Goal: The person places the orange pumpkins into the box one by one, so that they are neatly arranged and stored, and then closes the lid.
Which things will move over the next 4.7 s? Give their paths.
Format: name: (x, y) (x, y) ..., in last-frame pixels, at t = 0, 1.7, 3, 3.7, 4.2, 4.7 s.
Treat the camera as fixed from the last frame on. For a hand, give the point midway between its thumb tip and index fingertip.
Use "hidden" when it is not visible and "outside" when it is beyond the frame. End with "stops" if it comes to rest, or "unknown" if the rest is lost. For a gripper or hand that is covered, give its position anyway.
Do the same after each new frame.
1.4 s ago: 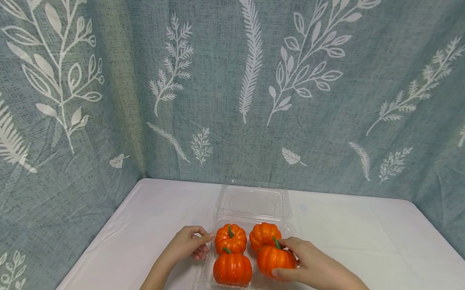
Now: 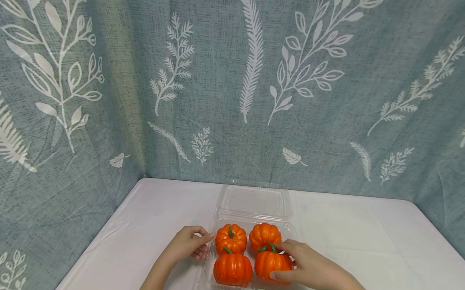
right hand: (262, 258) (261, 259) (277, 224) (285, 206) (280, 208) (279, 207)

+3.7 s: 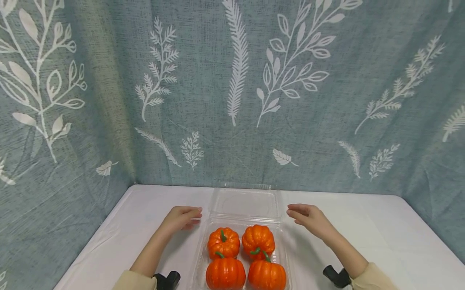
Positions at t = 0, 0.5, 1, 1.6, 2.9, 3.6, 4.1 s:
clear plastic box with hinged lid: (244, 220) (244, 220) (245, 219) (245, 216) (246, 216) (248, 225) (249, 242)
left hand: (193, 209) (201, 203) (202, 203) (201, 199) (198, 205) (196, 217) (195, 218)
right hand: (276, 208) (271, 209) (271, 209) (274, 202) (279, 202) (282, 208) (282, 217)

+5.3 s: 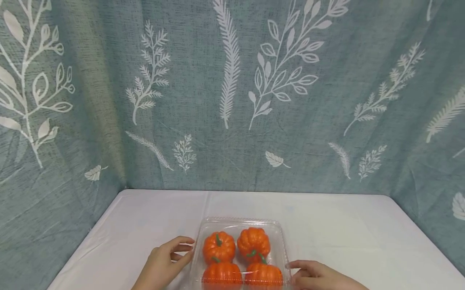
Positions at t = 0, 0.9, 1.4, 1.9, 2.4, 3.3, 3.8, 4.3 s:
left hand: (188, 244) (179, 273) (176, 280) (178, 287) outside outside outside outside
right hand: (280, 267) (278, 278) (280, 284) (282, 286) (280, 289) outside outside unknown

